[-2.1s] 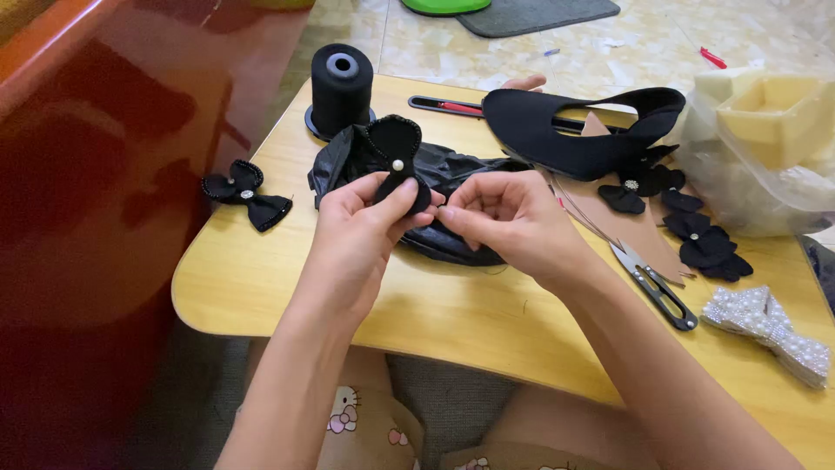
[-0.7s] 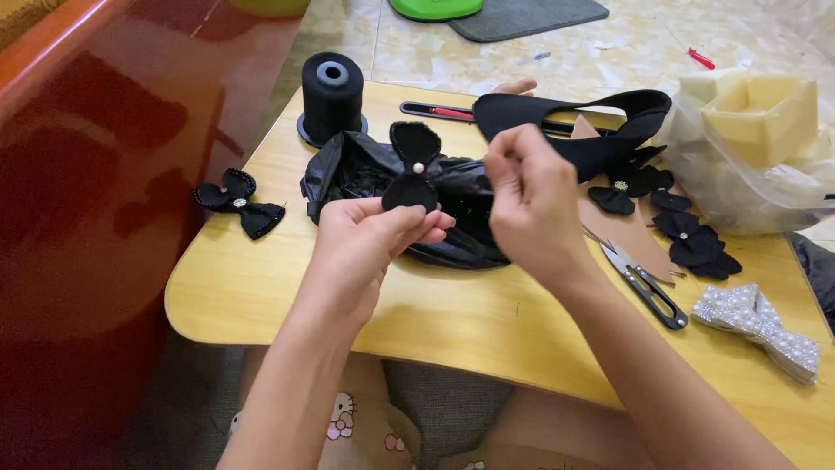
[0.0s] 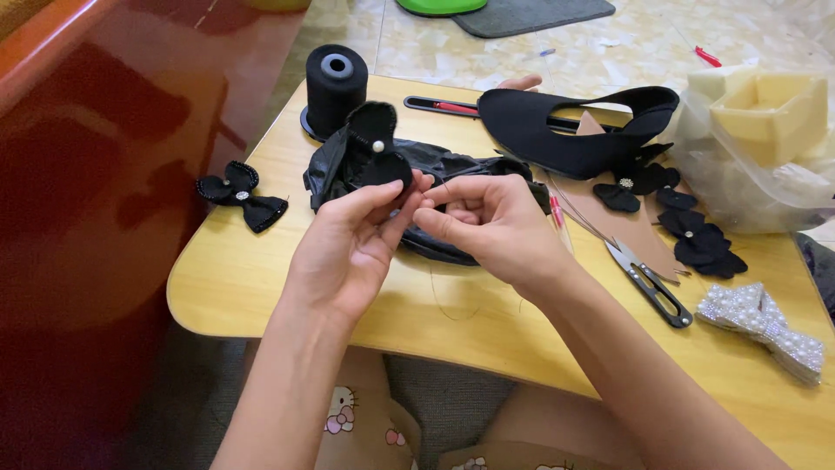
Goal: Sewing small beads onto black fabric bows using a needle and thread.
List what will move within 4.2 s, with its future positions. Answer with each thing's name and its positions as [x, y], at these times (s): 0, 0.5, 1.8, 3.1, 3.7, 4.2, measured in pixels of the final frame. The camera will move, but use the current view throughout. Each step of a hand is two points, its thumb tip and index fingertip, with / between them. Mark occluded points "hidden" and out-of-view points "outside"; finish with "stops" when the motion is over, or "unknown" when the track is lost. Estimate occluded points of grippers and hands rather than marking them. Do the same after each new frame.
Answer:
black fabric bow with pearl center: [378, 148] [384, 160] [402, 158] [404, 159] [397, 158] [379, 154]
threaded sewing needle: hidden [405, 204] [437, 179] hidden [443, 184] [445, 182]
left hand: [402, 182]/[407, 176] [409, 194]/[404, 195] [407, 173]/[418, 184] [405, 171]/[409, 189] [395, 170]/[401, 190] [384, 172]/[395, 183]
right hand: [417, 219]/[416, 204] [407, 209]/[410, 203] [446, 173]/[439, 171] [437, 179]/[434, 189] [456, 179]/[449, 181] [453, 173]/[456, 186]

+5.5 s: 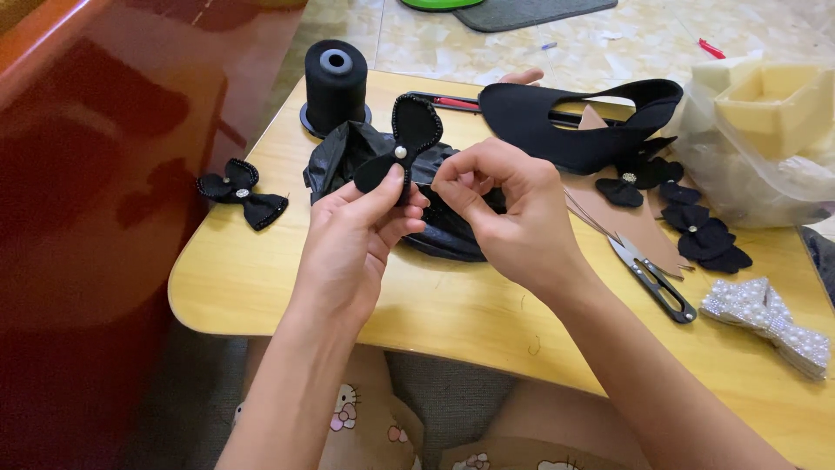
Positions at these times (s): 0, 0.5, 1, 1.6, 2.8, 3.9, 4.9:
black fabric bow with pearl center: [401, 153] [403, 151] [412, 156] [436, 171] [302, 166] [240, 158] [395, 168]
threaded sewing needle: [428, 185] [428, 189] [424, 188] [412, 190] [530, 97] [574, 96] [409, 189]
left hand: [400, 170]/[411, 183] [404, 170]/[415, 181] [410, 173]/[419, 184] [432, 196]/[440, 201] [292, 177]/[284, 212] [242, 171]/[244, 178] [395, 185]/[405, 189]
right hand: [439, 183]/[439, 191] [436, 185]/[435, 190] [430, 186]/[429, 190] [434, 194]/[453, 189] [533, 100]/[523, 120] [581, 93]/[564, 112] [425, 180]/[421, 181]

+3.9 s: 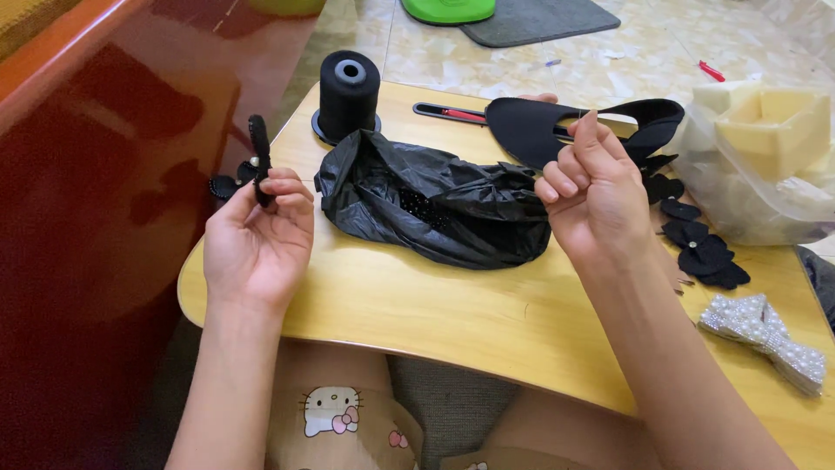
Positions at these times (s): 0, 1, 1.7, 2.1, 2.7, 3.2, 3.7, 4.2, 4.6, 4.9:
black fabric bow with pearl center: [260, 162] [410, 176] [414, 182] [416, 188] [413, 192] [410, 186] [318, 156] [219, 171] [408, 160] [421, 174]
threaded sewing needle: [583, 114] [425, 197] [434, 203] [431, 208] [426, 223] [423, 241] hidden hidden hidden hidden
left hand: [261, 175]/[263, 181] [409, 193]/[418, 197] [416, 199]/[424, 207] [418, 204]/[424, 211] [415, 213]/[418, 214] [414, 201]/[418, 213] [331, 170]/[326, 160] [237, 169]/[248, 186] [429, 163]/[427, 184] [444, 184]/[444, 190]
right hand: [590, 111]/[574, 128] [439, 189]/[436, 190] [451, 187]/[447, 191] [446, 190]/[442, 195] [409, 239]/[421, 204] [420, 233]/[410, 215] [479, 175]/[465, 195] [477, 176]/[473, 201] [441, 206]/[446, 189] [449, 196]/[450, 194]

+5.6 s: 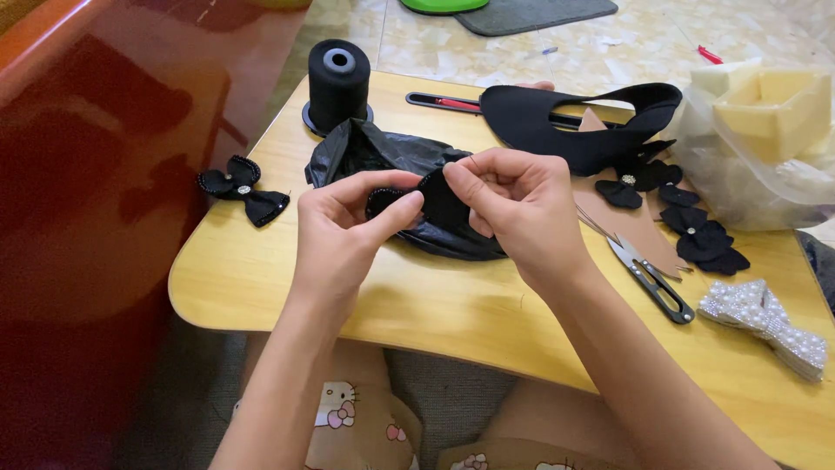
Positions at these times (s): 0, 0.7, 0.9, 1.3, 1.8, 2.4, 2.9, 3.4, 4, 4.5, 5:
black fabric bow with pearl center: [420, 200] [416, 211] [391, 218] [410, 225] [407, 221] [271, 213] [266, 240] [261, 244] stops
threaded sewing needle: hidden [437, 200] [430, 200] [456, 200] [485, 201] [574, 88] hidden hidden [518, 145] [473, 199] [463, 217]
black plastic bag of beads: [411, 163] [411, 163] [411, 163] [411, 163] [411, 163] [411, 163] [411, 163] [420, 188] [445, 187] [428, 177] [420, 181]
left hand: [424, 198]/[412, 172] [420, 195]/[428, 188] [423, 198]/[431, 191] [439, 212]/[449, 208] [432, 208]/[441, 208] [282, 201]/[285, 193] [260, 222]/[261, 212] [395, 213]/[406, 210] [448, 161]/[472, 154] [450, 201]/[463, 159] [439, 208]/[463, 165]
right hand: [451, 169]/[450, 178] [444, 198]/[444, 210] [433, 213]/[429, 227] [465, 165]/[456, 176] [472, 164]/[472, 185] [550, 101]/[535, 101] [491, 141]/[485, 168] [454, 193]/[443, 198] [512, 154]/[503, 161] [480, 215]/[477, 200] [479, 229]/[470, 216]

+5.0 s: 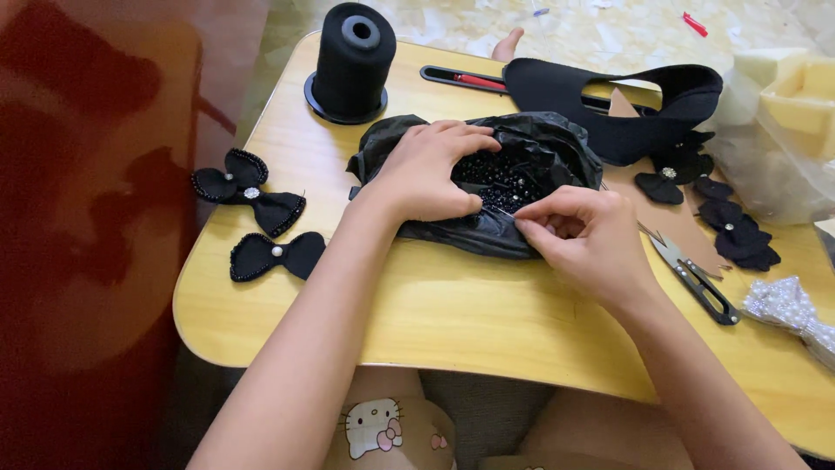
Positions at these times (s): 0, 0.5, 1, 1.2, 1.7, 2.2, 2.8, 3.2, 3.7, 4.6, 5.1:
right hand: [524, 227]/[515, 214] [525, 228]/[515, 217] [522, 228]/[515, 216] [520, 227]/[511, 212] [512, 219]/[506, 206] [516, 222]/[509, 211] [518, 224]/[509, 212] [517, 224]/[509, 214] [509, 215]/[493, 199] [506, 223]/[491, 210] [522, 220]/[515, 217]

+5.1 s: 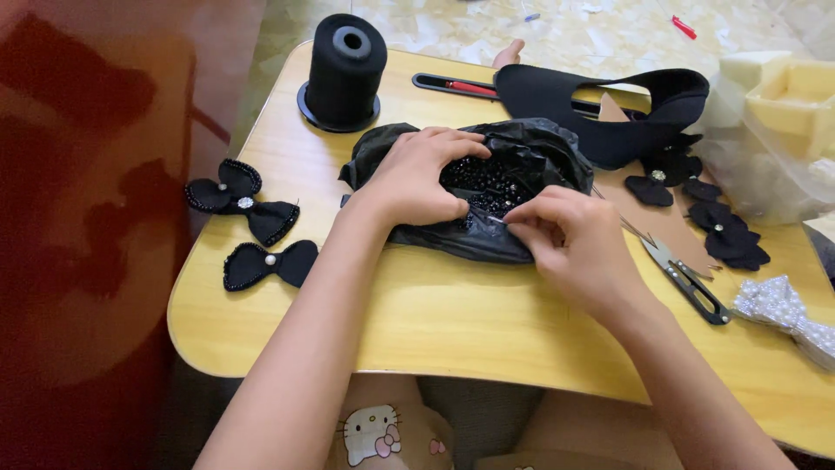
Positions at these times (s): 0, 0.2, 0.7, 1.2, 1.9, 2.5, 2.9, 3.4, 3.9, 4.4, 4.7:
threaded sewing needle: [496, 219] [495, 217] [475, 222] [475, 223] [473, 222] [477, 212] [469, 219] [467, 220] [467, 221] [467, 212] [466, 213]
left hand: [459, 206]/[488, 160] [461, 204]/[488, 158] [463, 206]/[487, 157] [458, 205]/[484, 159] [464, 183]/[487, 143] [447, 183]/[486, 146] stops
right hand: [514, 225]/[507, 222] [513, 223]/[507, 217] [492, 229]/[485, 224] [495, 231]/[486, 225] [487, 226]/[481, 219] [489, 220]/[482, 212] [488, 228]/[479, 218] [486, 229]/[478, 221] [485, 230]/[477, 220] [485, 217]/[474, 212] [484, 218]/[475, 214]

